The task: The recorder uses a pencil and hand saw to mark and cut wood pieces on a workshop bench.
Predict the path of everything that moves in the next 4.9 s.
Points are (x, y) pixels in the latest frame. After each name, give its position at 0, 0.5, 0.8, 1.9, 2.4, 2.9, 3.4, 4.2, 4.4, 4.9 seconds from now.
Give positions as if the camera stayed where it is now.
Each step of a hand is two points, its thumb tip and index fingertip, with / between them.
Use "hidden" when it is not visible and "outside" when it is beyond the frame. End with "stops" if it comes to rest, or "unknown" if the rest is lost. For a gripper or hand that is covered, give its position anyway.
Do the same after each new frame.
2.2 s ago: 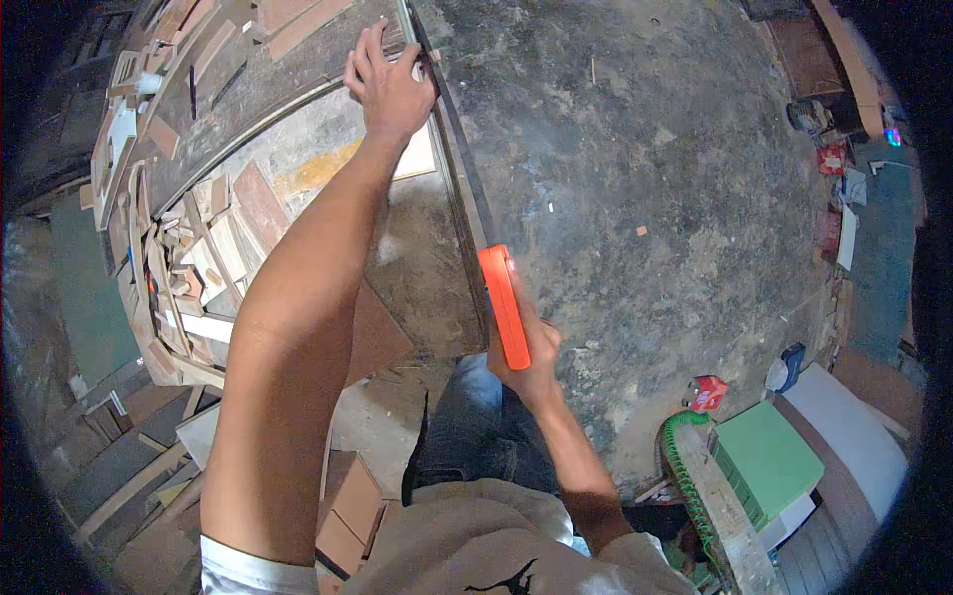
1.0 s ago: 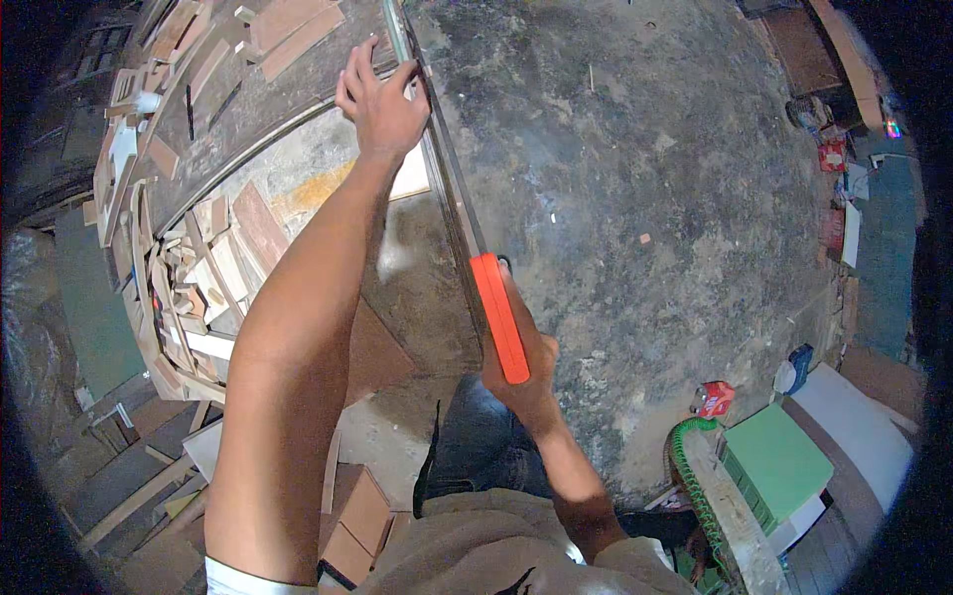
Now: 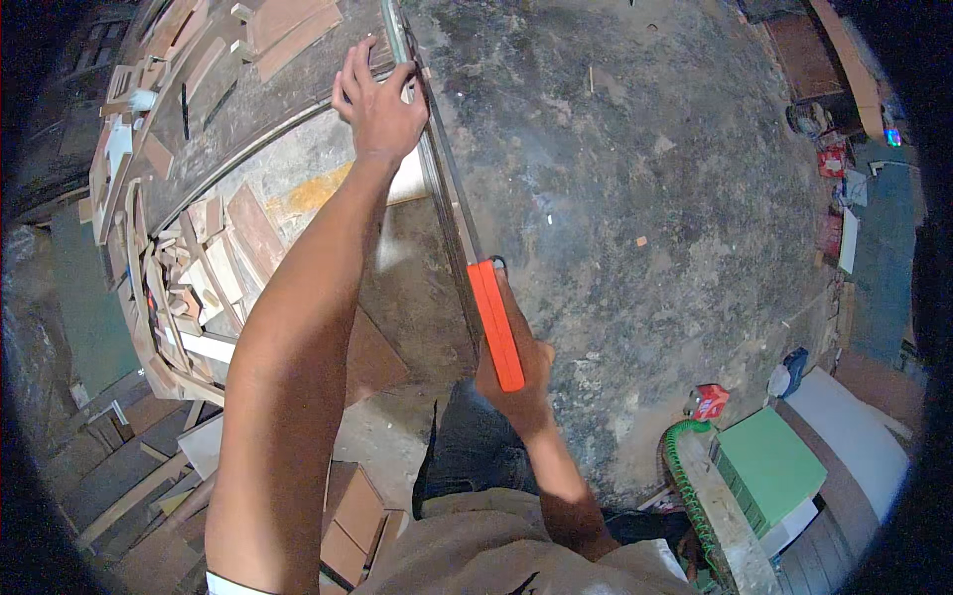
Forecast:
hand saw with orange handle: (471, 239) (468, 239) (452, 177) (450, 208) (448, 184) (458, 228) (465, 221) (473, 240) (470, 234) (468, 247)
right hand: (486, 331)/(491, 284) (482, 329)/(490, 277) (468, 274)/(479, 218) (469, 313)/(476, 256) (458, 294)/(478, 226) (468, 334)/(489, 266) (483, 331)/(492, 272) (485, 354)/(506, 279) (484, 347)/(500, 289) (482, 362)/(503, 297)

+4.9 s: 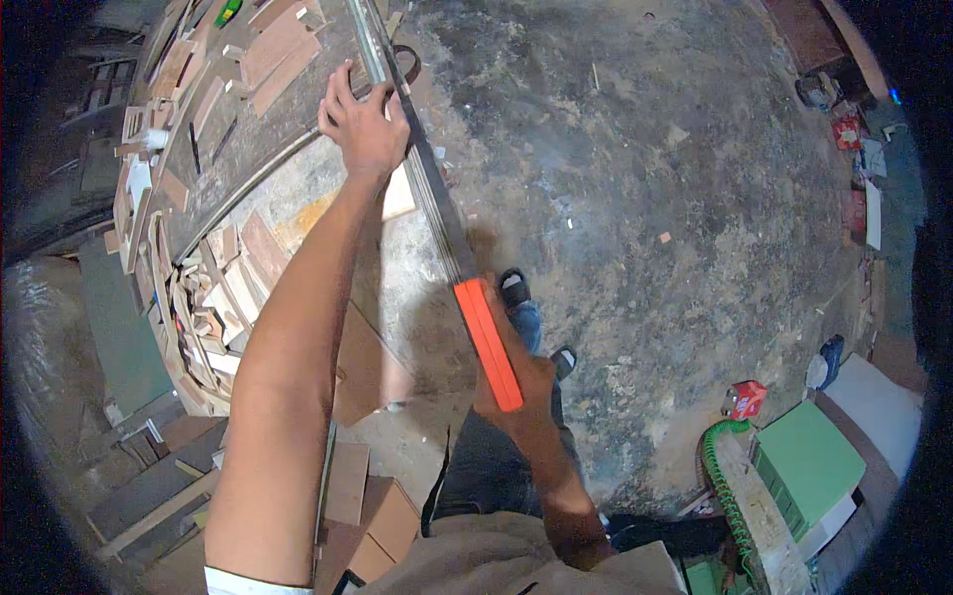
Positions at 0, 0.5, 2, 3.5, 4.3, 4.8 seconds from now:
hand saw with orange handle: (459, 256) (473, 268) (468, 265) (435, 186) (430, 168) (434, 165)
right hand: (483, 371)/(494, 303) (496, 370)/(506, 306) (488, 368)/(496, 297) (459, 295)/(463, 220) (456, 278)/(463, 212) (461, 259)/(467, 198)

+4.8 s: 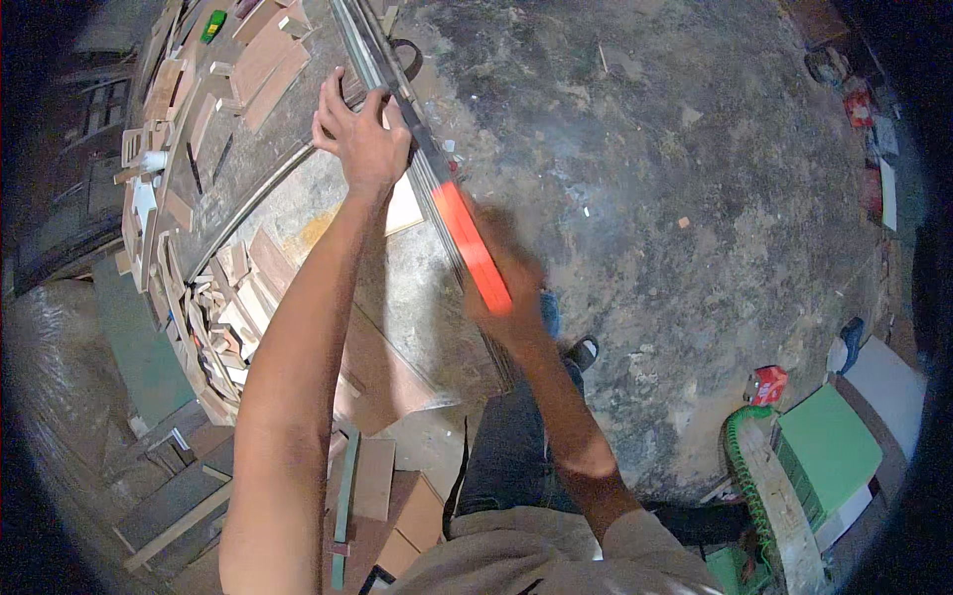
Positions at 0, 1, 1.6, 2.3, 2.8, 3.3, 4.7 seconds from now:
hand saw with orange handle: (436, 173) (424, 146) (431, 153) (443, 211) (420, 141) (423, 144) (424, 164)
right hand: (471, 268)/(473, 205) (465, 264)/(460, 201) (462, 252)/(464, 186) (471, 305)/(477, 251) (444, 227)/(448, 161) (454, 227)/(451, 173) (460, 271)/(461, 199)

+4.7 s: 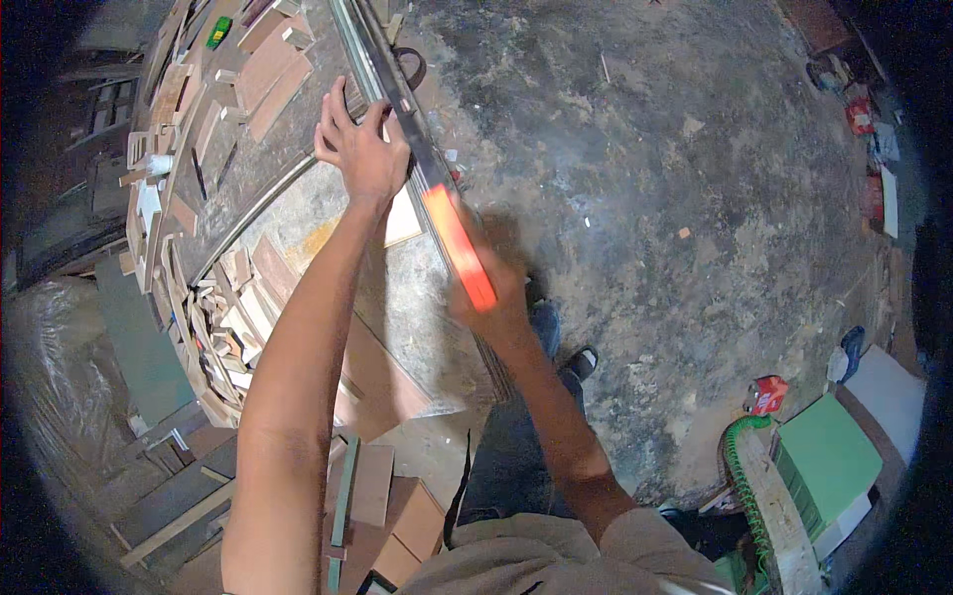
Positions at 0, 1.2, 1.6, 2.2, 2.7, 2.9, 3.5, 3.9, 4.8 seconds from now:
hand saw with orange handle: (427, 176) (335, 50) (224, 243) (260, 262) stops
small thin wood strip: (363, 116) (393, 126) (324, 184) (212, 319) (140, 383) (119, 369) (204, 228) (260, 180) (265, 190)
small dark red sandpaper piece: hidden hidden hidden hidden hidden (277, 172) (230, 150) (271, 141) (262, 173)
left hand: (395, 117)/(389, 106) (429, 137)/(424, 124) (420, 232)/(421, 210) (196, 336)/(196, 304) (132, 405)/(131, 371) (112, 383)/(111, 358) (199, 220)/(203, 225) (256, 180)/(258, 182) (264, 192)/(260, 192)
right hand: (462, 281)/(463, 210) (537, 178)/(498, 79) (386, 175)/(298, 181) (376, 179)/(322, 217) (263, 182)/(251, 176) (281, 174)/(269, 168) (225, 170)/(230, 169) (267, 155)/(267, 153) (259, 177)/(253, 175)

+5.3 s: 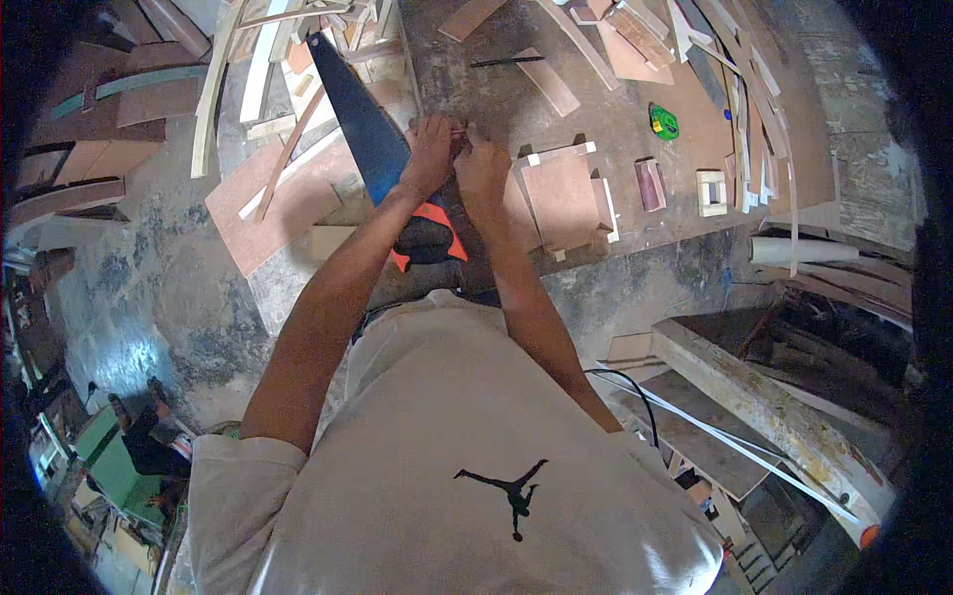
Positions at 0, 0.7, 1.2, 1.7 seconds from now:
rectangular plywood piece: (520, 211) (509, 208) (502, 186) (479, 127)
right hand: (466, 140)/(468, 122) (480, 178)/(500, 150) (491, 212)/(507, 177) (464, 147)/(480, 115)

